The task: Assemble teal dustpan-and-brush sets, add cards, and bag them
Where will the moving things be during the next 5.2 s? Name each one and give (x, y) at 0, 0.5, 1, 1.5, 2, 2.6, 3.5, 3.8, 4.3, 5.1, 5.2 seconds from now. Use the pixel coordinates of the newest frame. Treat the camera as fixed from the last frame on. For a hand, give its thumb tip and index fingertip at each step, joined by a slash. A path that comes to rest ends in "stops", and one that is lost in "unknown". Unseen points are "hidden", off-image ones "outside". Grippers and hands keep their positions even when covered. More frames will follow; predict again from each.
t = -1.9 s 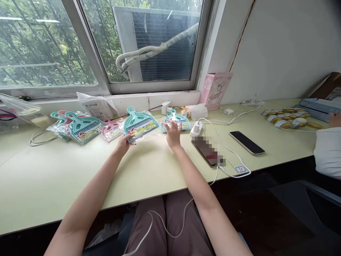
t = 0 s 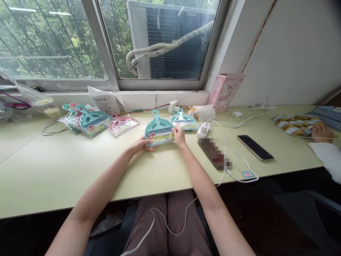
bagged teal dustpan-and-brush set: (159, 131) (160, 129) (161, 124) (155, 124) stops
left hand: (155, 140)/(156, 137) (153, 136)/(158, 136) (155, 133)/(155, 132) (147, 130)/(148, 131) (149, 131)/(149, 129) (150, 130)/(151, 130) (151, 137)/(151, 132) (151, 140)/(150, 131) (150, 136)/(149, 132) (149, 136)/(148, 135) (150, 136)/(149, 135)
right hand: (172, 127)/(171, 126) (174, 126)/(173, 123) (175, 125)/(175, 122) (163, 130)/(168, 124) (167, 128)/(168, 130) (169, 128)/(168, 130) (166, 133)/(167, 130) stops

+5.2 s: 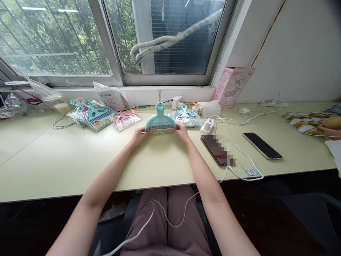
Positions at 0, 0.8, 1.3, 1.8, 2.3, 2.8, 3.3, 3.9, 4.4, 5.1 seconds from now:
bagged teal dustpan-and-brush set: (160, 122) (164, 122) (163, 121) (166, 122) (166, 124) (163, 123) (161, 122) (186, 117) stops
left hand: (152, 132)/(151, 131) (154, 132)/(158, 131) (154, 132)/(158, 130) (157, 135)/(162, 130) (161, 136)/(161, 131) (159, 135)/(157, 131) (155, 129)/(155, 129) (132, 127)/(134, 125) (131, 130)/(131, 127) unknown
right hand: (170, 128)/(170, 124) (175, 124)/(174, 123) (176, 124)/(175, 120) (178, 124)/(176, 121) (179, 122)/(178, 120) (177, 121)/(177, 119) (167, 127)/(167, 129) (187, 123)/(187, 124) (190, 124)/(187, 126) (172, 124)/(171, 135)

